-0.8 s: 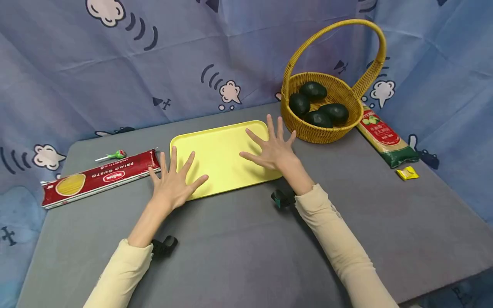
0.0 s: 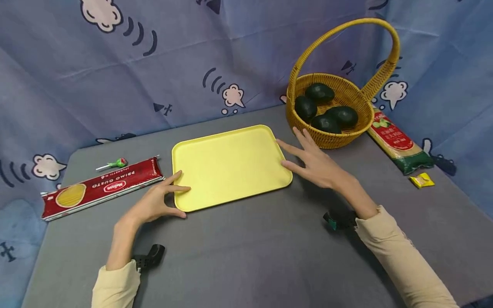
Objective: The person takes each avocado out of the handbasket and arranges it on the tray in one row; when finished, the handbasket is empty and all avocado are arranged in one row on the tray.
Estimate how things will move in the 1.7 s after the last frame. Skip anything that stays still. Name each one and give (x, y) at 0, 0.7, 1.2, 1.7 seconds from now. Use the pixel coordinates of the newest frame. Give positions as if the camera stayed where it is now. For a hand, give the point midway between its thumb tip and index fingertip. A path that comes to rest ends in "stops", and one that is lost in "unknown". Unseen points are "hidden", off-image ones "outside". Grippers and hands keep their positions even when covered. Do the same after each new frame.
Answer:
right hand: (288, 151) (338, 129) (343, 103) (330, 102)

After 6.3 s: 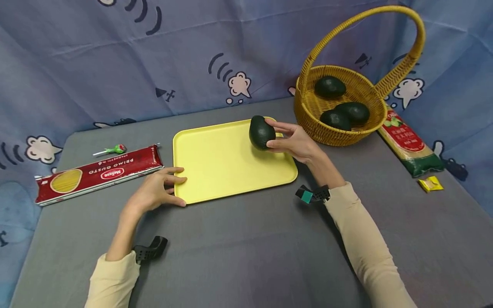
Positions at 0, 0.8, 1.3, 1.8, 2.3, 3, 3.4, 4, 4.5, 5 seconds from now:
dark green avocado: (262, 133) (237, 137) (219, 135) (201, 136) (185, 137) stops
right hand: (275, 133) (249, 136) (231, 133) (213, 133) (195, 135) (190, 133) (192, 133) (212, 130) (261, 118) (325, 105)

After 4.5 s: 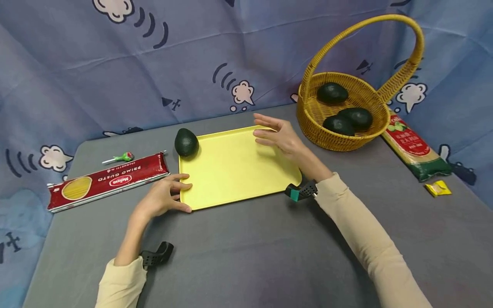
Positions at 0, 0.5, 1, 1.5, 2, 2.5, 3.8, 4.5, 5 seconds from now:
dark green avocado: (356, 118) (356, 118) (356, 118) (353, 117) (347, 114) (345, 113) (356, 98) (326, 108) (275, 121)
right hand: (263, 124) (327, 110) (369, 104) (363, 109) (356, 110) (353, 106) (368, 91) (342, 103) (291, 118)

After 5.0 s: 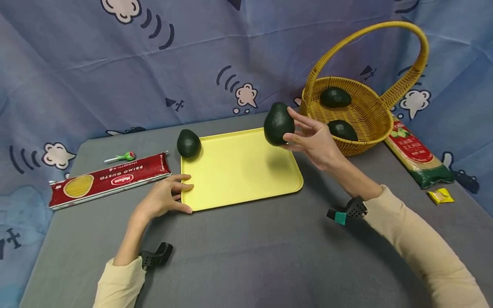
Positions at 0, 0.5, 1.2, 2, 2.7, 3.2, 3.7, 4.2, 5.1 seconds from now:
dark green avocado: (279, 124) (246, 135) (230, 138) (215, 138) (212, 137) stops
right hand: (294, 121) (260, 132) (244, 132) (226, 133) (225, 133) (233, 131) (255, 129) (310, 120) (360, 107)

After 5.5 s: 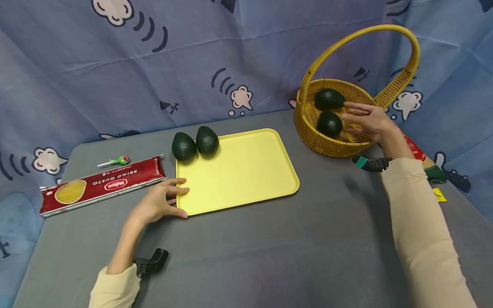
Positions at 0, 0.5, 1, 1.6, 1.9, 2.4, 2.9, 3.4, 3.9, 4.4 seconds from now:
dark green avocado: (330, 124) (330, 124) (327, 125) (334, 124) (335, 123) (335, 120) (321, 124) (285, 131) (257, 138) (240, 136)
right hand: (347, 109) (341, 113) (335, 120) (343, 117) (345, 116) (347, 115) (332, 121) (296, 129) (268, 135) (251, 133)

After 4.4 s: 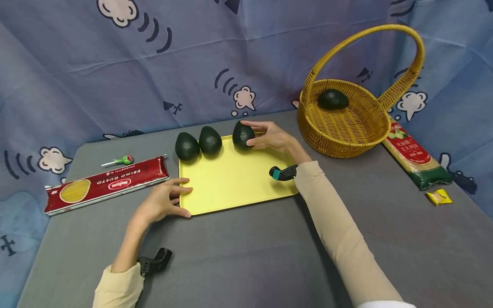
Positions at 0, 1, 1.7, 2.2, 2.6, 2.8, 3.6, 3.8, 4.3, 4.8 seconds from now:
dark green avocado: (243, 136) (234, 137) stops
dark green avocado: (333, 99) (333, 99) (333, 99) (333, 99) (333, 99) (333, 99) (331, 101) (330, 101) (327, 102) (323, 105)
right hand: (254, 133) (245, 134) (245, 136) (249, 136) (273, 134) (310, 127) (347, 95) (344, 94) (338, 92) (333, 96)

